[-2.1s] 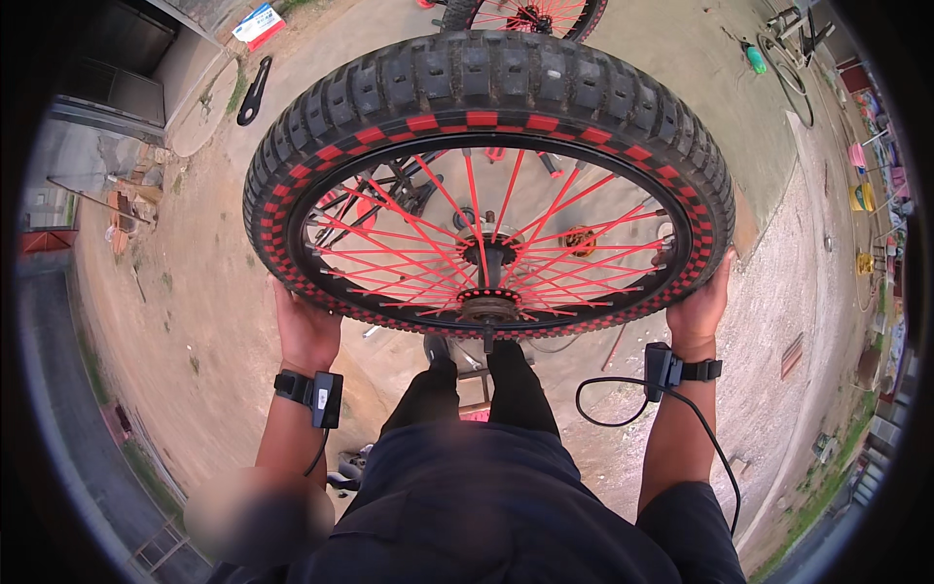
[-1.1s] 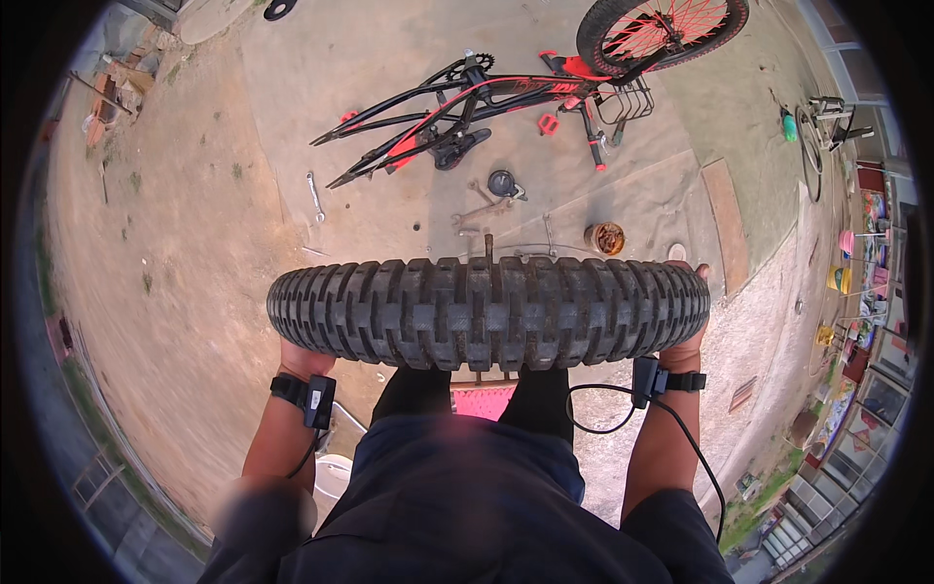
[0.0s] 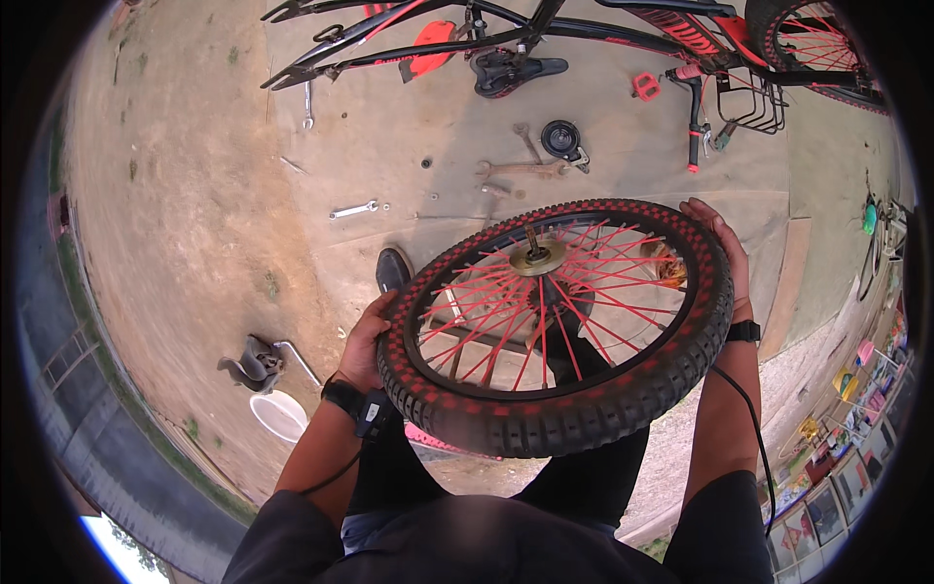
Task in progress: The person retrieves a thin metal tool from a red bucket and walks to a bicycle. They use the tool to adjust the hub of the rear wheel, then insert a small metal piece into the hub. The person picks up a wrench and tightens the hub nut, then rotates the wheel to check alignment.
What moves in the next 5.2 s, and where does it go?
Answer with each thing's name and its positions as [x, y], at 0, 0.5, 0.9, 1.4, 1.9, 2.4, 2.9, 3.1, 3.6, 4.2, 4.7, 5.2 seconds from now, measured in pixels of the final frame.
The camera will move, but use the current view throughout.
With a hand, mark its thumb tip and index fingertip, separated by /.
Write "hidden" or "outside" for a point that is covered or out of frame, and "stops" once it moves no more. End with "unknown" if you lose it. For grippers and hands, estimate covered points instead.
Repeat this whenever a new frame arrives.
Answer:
bicycle wheel with red spokes: [552, 314] [569, 262] [559, 248] [542, 239] [536, 254] [541, 281] [565, 271] [569, 258] [582, 228] [590, 222] [589, 229] [574, 284]
small black axle nut: [426, 162] [426, 162] [426, 162] [426, 162] [426, 162] [426, 162] [426, 162] [426, 162] [426, 162] [424, 162] [448, 155] [471, 239]
left hand: [386, 322]/[398, 291] [445, 316]/[459, 294] [481, 311]/[488, 311] [507, 310]/[514, 316] [507, 298]/[503, 286] [474, 264]/[469, 255] [431, 190]/[429, 186] [413, 174]/[407, 171] [417, 174]/[411, 161] [420, 169]/[414, 158] [438, 153]/[445, 151] [443, 209]/[463, 202]
right hand: [719, 217]/[690, 202] [667, 114]/[639, 114] [616, 96]/[589, 101] [565, 149]/[580, 103] [540, 259]/[594, 197] [580, 279]/[631, 225] [610, 296]/[646, 239] [619, 302]/[659, 244] [631, 303]/[667, 258] [640, 303]/[668, 268] [631, 296]/[671, 258] [597, 279]/[637, 226]

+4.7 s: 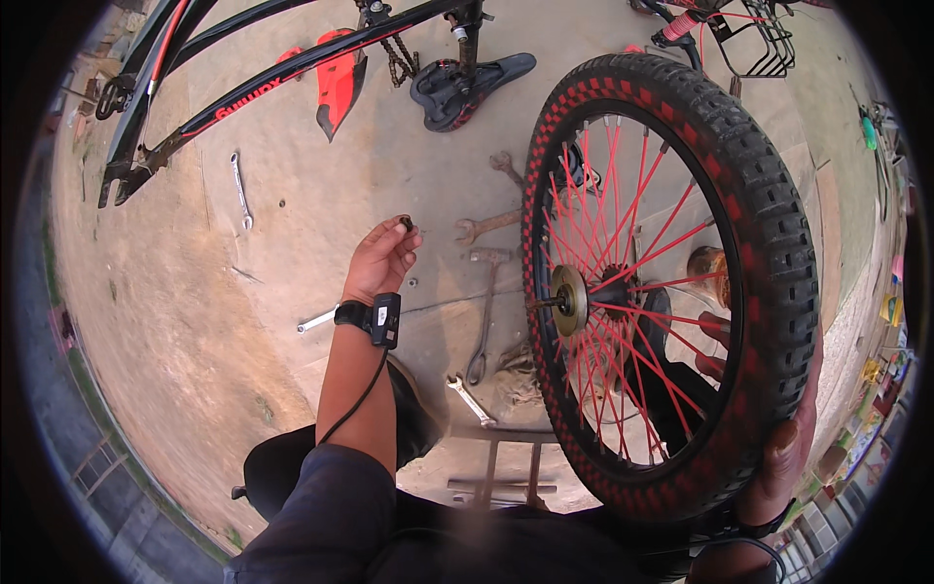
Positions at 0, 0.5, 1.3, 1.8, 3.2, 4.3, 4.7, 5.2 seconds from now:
bicycle wheel with red spokes: [663, 289] [666, 408] [641, 409] [644, 416] [660, 416] stops
small black axle nut: [406, 223] [435, 420] outside outside [492, 310] [501, 306] stops
left hand: [398, 224]/[407, 220] [380, 335]/[421, 306] outside [415, 558]/[423, 539] [486, 291]/[481, 269] [485, 281]/[487, 271] [486, 282]/[489, 271] [489, 288]/[488, 269]
right hand: [800, 427]/[786, 288] [725, 407]/[750, 260] [727, 387]/[740, 234] [734, 387]/[747, 240] [740, 407]/[751, 259] [727, 426]/[750, 265] stops

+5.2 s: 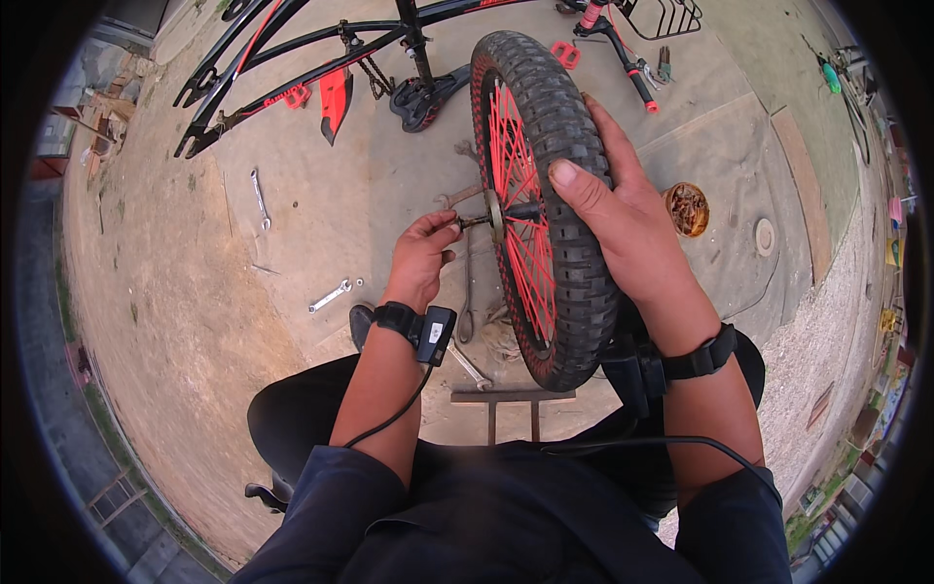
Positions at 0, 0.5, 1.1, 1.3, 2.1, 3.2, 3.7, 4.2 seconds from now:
bicycle wheel with red spokes: [543, 212] [541, 212] [542, 212] [542, 212] [543, 210] [548, 210] [510, 217] [518, 218]
left hand: [454, 226]/[454, 215] [455, 228]/[455, 217] [456, 220]/[456, 215] [457, 221]/[457, 218] [459, 223]/[459, 218] [463, 216]/[463, 214] [480, 214]/[480, 219] [455, 212]/[440, 193]
right hand: [554, 163]/[577, 107] [551, 163]/[576, 106] [550, 164]/[576, 109] [551, 163]/[574, 107] [553, 164]/[575, 108] [560, 162]/[578, 109] [596, 156]/[598, 115] [612, 142]/[606, 107]

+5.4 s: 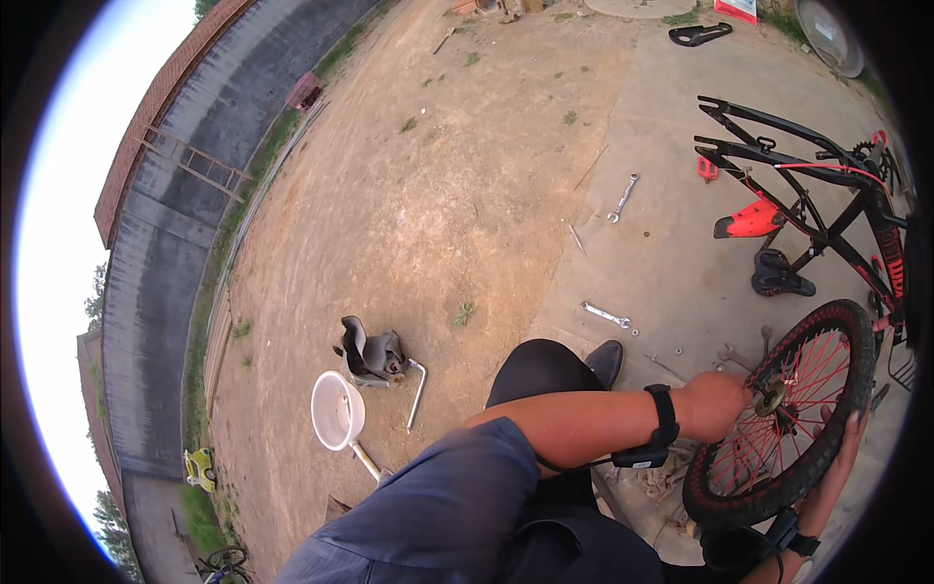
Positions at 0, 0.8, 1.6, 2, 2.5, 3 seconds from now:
left hand: [725, 424]/[733, 405] [724, 429]/[732, 410] [722, 430]/[732, 410] [723, 429]/[732, 410] [720, 432]/[728, 412] [728, 406]/[730, 385]

